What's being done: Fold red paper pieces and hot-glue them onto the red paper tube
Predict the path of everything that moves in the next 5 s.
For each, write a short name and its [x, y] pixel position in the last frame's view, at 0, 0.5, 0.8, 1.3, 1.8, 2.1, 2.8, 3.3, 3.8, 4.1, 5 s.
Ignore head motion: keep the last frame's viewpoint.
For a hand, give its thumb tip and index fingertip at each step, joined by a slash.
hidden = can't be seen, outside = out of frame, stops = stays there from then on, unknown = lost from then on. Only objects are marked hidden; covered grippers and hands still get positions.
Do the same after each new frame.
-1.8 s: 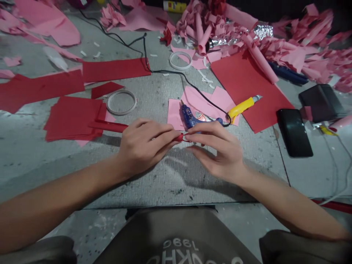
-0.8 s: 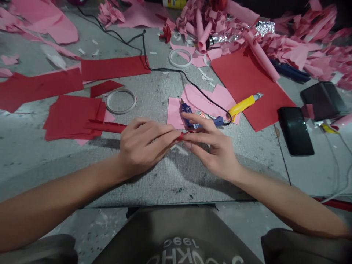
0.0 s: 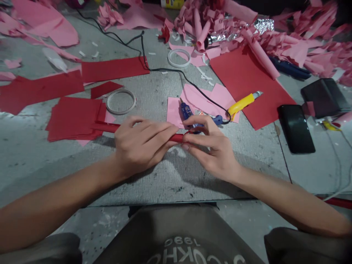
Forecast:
red paper tube: [114, 128] [117, 123] [117, 123] [117, 125] [119, 125] [121, 126] [122, 129] [120, 128] [119, 129] [116, 132] [118, 129]
left hand: [175, 140]/[180, 130] [175, 134]/[177, 126] [176, 137]/[179, 127] [176, 138]/[180, 128] [177, 141]/[179, 132] [177, 143]/[181, 137] [179, 148]/[181, 140] [179, 146]/[180, 136] [178, 145]/[178, 135] [178, 142]/[178, 133] [179, 142]/[181, 133]
right hand: [185, 144]/[177, 145] [195, 137]/[187, 126] [190, 141]/[182, 131] [190, 141]/[184, 133] [190, 138]/[189, 135] [190, 143]/[192, 141] [190, 142]/[190, 137] [187, 147]/[187, 138] [185, 153]/[180, 134] [189, 149]/[186, 145] [188, 146]/[179, 147]

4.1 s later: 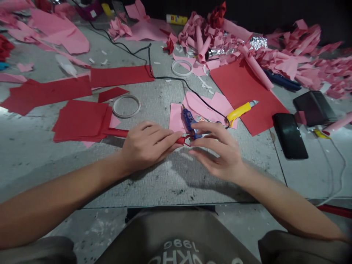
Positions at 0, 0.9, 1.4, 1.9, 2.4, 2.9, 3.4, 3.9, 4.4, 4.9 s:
red paper tube: [124, 134] [127, 132] [128, 131] [128, 131] [183, 139] [180, 131] [150, 90] [179, 103] [215, 85] [188, 114]
left hand: [180, 146]/[182, 136] [182, 145]/[184, 137] [177, 144]/[180, 140] [178, 144]/[178, 139] [180, 145]/[178, 133] [176, 138]/[174, 128] unknown
right hand: [192, 152]/[189, 147] [191, 149]/[183, 149] [194, 146]/[190, 146] [192, 152]/[190, 154] [197, 141]/[195, 139] [200, 133]/[191, 127] [173, 140]/[175, 133] [200, 120]/[198, 107] [211, 111]/[212, 111] [197, 128]/[197, 124]

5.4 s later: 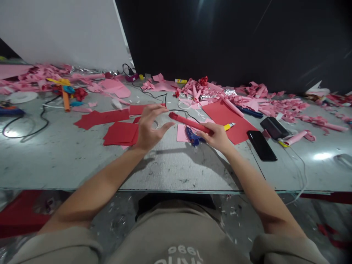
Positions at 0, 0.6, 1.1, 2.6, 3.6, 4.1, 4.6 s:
red paper tube: [191, 123] [183, 121] [182, 122] [191, 109] [245, 95] [226, 91] [210, 108]
left hand: [174, 122]/[169, 114] [183, 130]/[183, 124] [180, 127]/[180, 130] [177, 122]/[178, 122] unknown
right hand: [197, 131]/[198, 130] [190, 136]/[188, 134] [190, 134]/[188, 133] [199, 126]/[199, 121] [238, 111]/[236, 104] [225, 110]/[226, 105] [213, 122]/[206, 120]

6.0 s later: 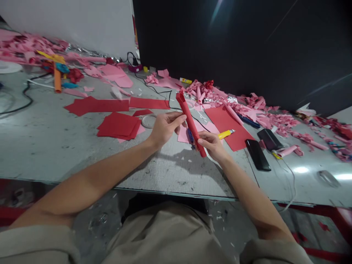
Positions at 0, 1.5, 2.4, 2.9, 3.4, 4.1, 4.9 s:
red paper tube: [191, 125] [209, 109] [213, 114] [214, 115] [215, 115] [197, 128] [194, 130]
left hand: [186, 115]/[188, 120] [199, 144]/[196, 145] [197, 143]/[196, 146] [197, 143]/[195, 145] [197, 142]/[196, 145] [197, 138]/[192, 141] [193, 137]/[193, 141]
right hand: [197, 140]/[193, 138] [205, 132]/[201, 130] [204, 133]/[201, 131] [204, 132]/[201, 131] [204, 132]/[201, 131] [195, 151]/[195, 147] [194, 151]/[194, 146]

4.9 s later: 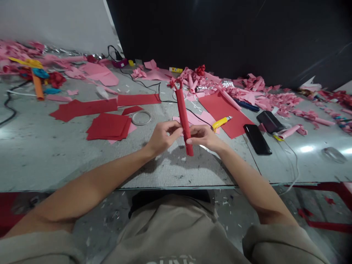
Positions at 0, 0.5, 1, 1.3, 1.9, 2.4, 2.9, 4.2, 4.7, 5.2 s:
red paper tube: [184, 122] [184, 121] [184, 115] [182, 116] [183, 116] [181, 116] [184, 115] [181, 117] stops
left hand: [184, 129]/[185, 134] [183, 128]/[184, 133] [182, 126]/[183, 129] [181, 128]/[181, 129] [182, 126]/[183, 128] [180, 127]/[182, 129] [181, 125]/[182, 127] [181, 128]/[180, 130] stops
right hand: [186, 144]/[187, 139] [186, 142]/[187, 138] [184, 140]/[188, 134] [181, 141]/[187, 135] [183, 138]/[186, 135] [181, 140]/[186, 135] [184, 136]/[185, 134] [183, 136]/[184, 136] [184, 135]/[185, 135] [185, 131]/[188, 132]

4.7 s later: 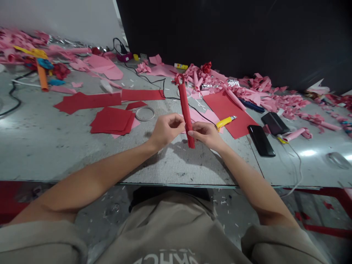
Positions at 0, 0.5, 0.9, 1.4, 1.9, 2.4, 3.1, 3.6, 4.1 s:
left hand: [186, 125]/[184, 127] [186, 125]/[183, 127] [185, 119]/[178, 122] [185, 116]/[183, 120] [185, 117]/[182, 122] [185, 119]/[183, 115] [181, 117]/[183, 118] [182, 117]/[183, 120] [181, 120]/[179, 122]
right hand: [188, 132]/[188, 133] [189, 128]/[191, 130] [192, 125]/[194, 127] [190, 131]/[190, 127] [189, 132]/[186, 125] [190, 132]/[186, 127] [189, 132]/[186, 125] stops

